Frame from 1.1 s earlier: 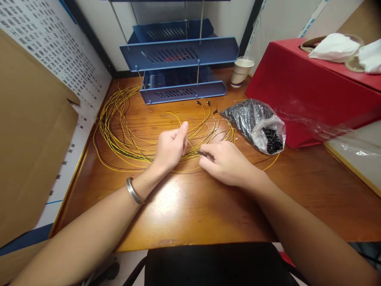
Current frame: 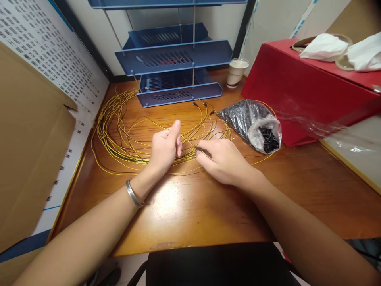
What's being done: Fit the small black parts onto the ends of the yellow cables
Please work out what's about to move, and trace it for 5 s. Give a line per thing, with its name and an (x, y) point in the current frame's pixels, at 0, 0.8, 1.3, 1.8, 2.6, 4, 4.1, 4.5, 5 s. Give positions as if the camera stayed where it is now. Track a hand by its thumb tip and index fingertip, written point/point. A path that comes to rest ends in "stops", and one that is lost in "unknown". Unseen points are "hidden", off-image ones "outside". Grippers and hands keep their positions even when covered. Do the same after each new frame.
single yellow cable: (186, 140) (184, 135) (185, 134) (188, 128) (182, 125) (189, 128) stops
left hand: (182, 118)/(179, 146) (178, 118)/(178, 136) (178, 119)/(178, 137) (198, 136)/(194, 147) (197, 130)/(190, 145) (199, 140)/(198, 146) (199, 140)/(197, 145) (197, 141)/(192, 146) (198, 142)/(193, 146)
right hand: (199, 153)/(207, 160) (199, 150)/(206, 159) (199, 149)/(204, 158) (198, 148)/(203, 157) (198, 149)/(202, 157) (197, 146)/(200, 155) stops

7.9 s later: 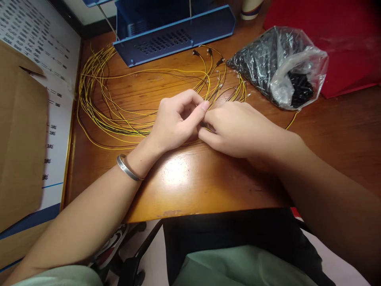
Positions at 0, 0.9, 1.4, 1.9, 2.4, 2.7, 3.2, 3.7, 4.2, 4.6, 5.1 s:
single yellow cable: (208, 92) (192, 80) (209, 84) (207, 85) (208, 84) (207, 85) (207, 87) (201, 94) (199, 96) (197, 95) (196, 95)
small black connector sleeve: (207, 126) (204, 115) (213, 104) (212, 106) (213, 102) (212, 103) (211, 104) (207, 111) (213, 118) (214, 121) (214, 125)
left hand: (215, 102)/(203, 115) (205, 88)/(195, 108) (205, 106)/(201, 116) (210, 103)/(197, 126) (205, 109)/(196, 130) (205, 115)/(198, 137) (206, 119)/(197, 138) (204, 133)/(193, 143) (206, 124)/(195, 138) stops
right hand: (204, 126)/(207, 130) (203, 119)/(206, 124) (208, 107)/(213, 116) (207, 107)/(211, 118) (211, 107)/(215, 118) (212, 108)/(216, 120) (211, 110)/(216, 121) (208, 116)/(213, 126) (208, 120)/(213, 128) (204, 120)/(211, 125) (205, 122)/(215, 128)

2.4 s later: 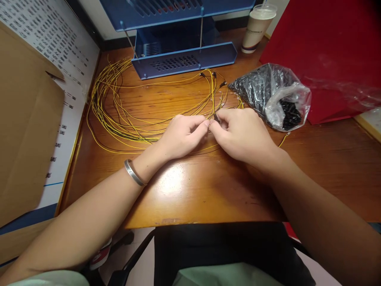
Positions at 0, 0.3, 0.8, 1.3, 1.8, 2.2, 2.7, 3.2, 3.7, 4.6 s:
single yellow cable: (214, 103) (212, 104) (212, 106) (207, 111) (205, 113) (203, 112) (202, 111) (205, 112) (205, 111) (204, 103)
small black connector sleeve: (217, 118) (216, 119) (215, 120) (211, 126) (215, 132) (215, 134) (216, 138) (215, 138) (215, 138) hidden
left hand: (209, 124)/(200, 142) (209, 129)/(201, 148) (210, 133)/(200, 149) (208, 145)/(196, 153) (209, 137)/(199, 149) (211, 136)/(198, 147) (210, 136)/(197, 148) (212, 136)/(197, 147) (211, 136)/(197, 147) (195, 112)/(190, 131)
right hand: (214, 123)/(217, 132) (216, 124)/(218, 134) (214, 125)/(218, 135) (211, 130)/(215, 139) (210, 134)/(214, 141) (207, 133)/(212, 138) (208, 135)/(216, 141) (210, 135)/(215, 140) (211, 136)/(215, 141) (205, 155)/(222, 157)

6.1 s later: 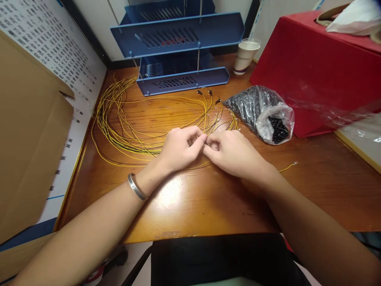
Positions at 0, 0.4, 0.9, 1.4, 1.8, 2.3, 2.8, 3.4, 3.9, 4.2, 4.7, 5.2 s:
single yellow cable: (205, 124) (197, 117) (190, 116) (194, 117) (203, 121) (197, 117) (201, 120) (204, 122) (201, 120) (203, 122) stops
left hand: (206, 138)/(203, 145) (200, 126)/(194, 141) (196, 124)/(189, 140) (199, 125)/(191, 142) (203, 132)/(195, 146) (200, 127)/(194, 143) (203, 131)/(194, 145) (205, 132)/(192, 148) (204, 129)/(189, 145) (205, 131)/(193, 148) stops
right hand: (206, 145)/(213, 156) (205, 150)/(215, 159) (202, 147)/(213, 157) (201, 146)/(212, 156) (201, 145)/(212, 157) (201, 148)/(212, 159) (200, 148)/(210, 159) (200, 148)/(209, 159) (199, 147)/(207, 160) stops

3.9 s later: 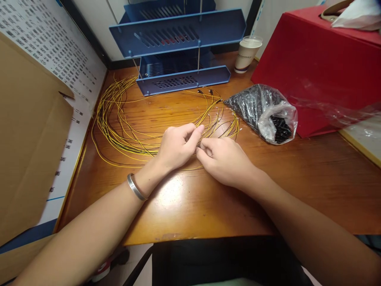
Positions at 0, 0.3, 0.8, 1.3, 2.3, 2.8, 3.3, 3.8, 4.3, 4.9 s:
single yellow cable: (201, 120) (203, 122) (204, 122) (204, 123) (206, 126) (207, 126) (209, 129) stops
left hand: (204, 129)/(189, 146) (205, 131)/(193, 149) (207, 133)/(193, 149) (207, 133)/(195, 149) (208, 134)/(194, 150) (209, 135)/(194, 151) (209, 137)/(195, 152) (210, 136)/(195, 151) stops

